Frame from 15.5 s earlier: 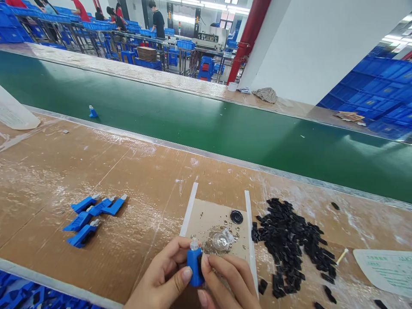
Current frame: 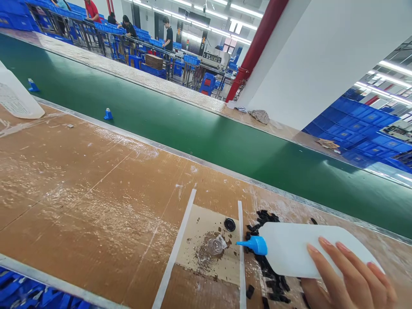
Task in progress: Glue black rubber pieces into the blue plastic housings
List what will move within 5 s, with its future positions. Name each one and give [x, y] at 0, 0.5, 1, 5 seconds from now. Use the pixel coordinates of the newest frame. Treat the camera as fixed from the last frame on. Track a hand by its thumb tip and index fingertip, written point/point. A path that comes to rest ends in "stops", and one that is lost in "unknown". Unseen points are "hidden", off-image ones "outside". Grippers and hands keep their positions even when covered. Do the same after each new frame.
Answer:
blue plastic housing: [108, 114] [108, 114] [108, 114] [215, 272]
white glue bottle with blue nozzle: [309, 250] [328, 254] [406, 290] [321, 263]
right hand: [312, 260]/[308, 250] [305, 254]/[339, 252] [351, 273]/[402, 287] unknown

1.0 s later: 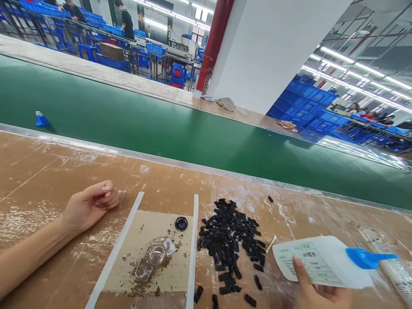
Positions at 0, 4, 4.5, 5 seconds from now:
blue plastic housing: [42, 120] [146, 300] [141, 303] outside
white glue bottle with blue nozzle: [327, 263] [255, 289] stops
left hand: [105, 184]/[94, 191] [120, 305]/[140, 271] [116, 305]/[138, 275] outside/[141, 289]

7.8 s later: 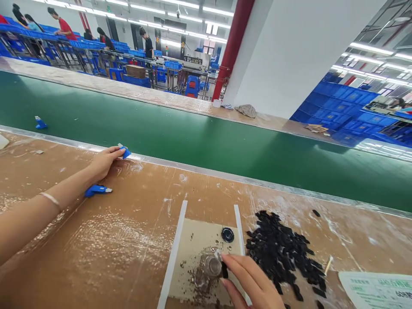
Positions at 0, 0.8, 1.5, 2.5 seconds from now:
blue plastic housing: [124, 152] hidden [180, 307] outside
black rubber piece: hidden [223, 270] [228, 295] outside
left hand: [127, 149]/[129, 152] [167, 252]/[176, 241] [209, 292]/[224, 287] [210, 303]/[221, 305]

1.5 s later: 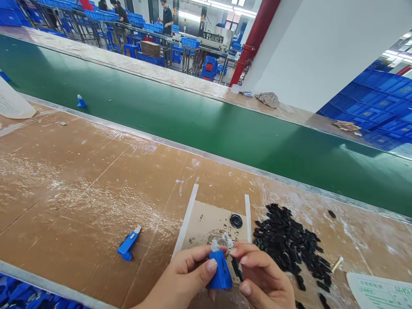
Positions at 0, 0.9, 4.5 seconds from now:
blue plastic housing: [219, 269] [213, 279] hidden
blue plastic housing: [81, 102] [81, 102] [164, 160]
black rubber piece: [237, 269] [220, 282] hidden
left hand: [219, 263]/[232, 262] [219, 272]/[227, 276] [172, 166]/[172, 166]
right hand: [249, 285]/[243, 267] [226, 296]/[219, 286] [231, 251]/[230, 236]

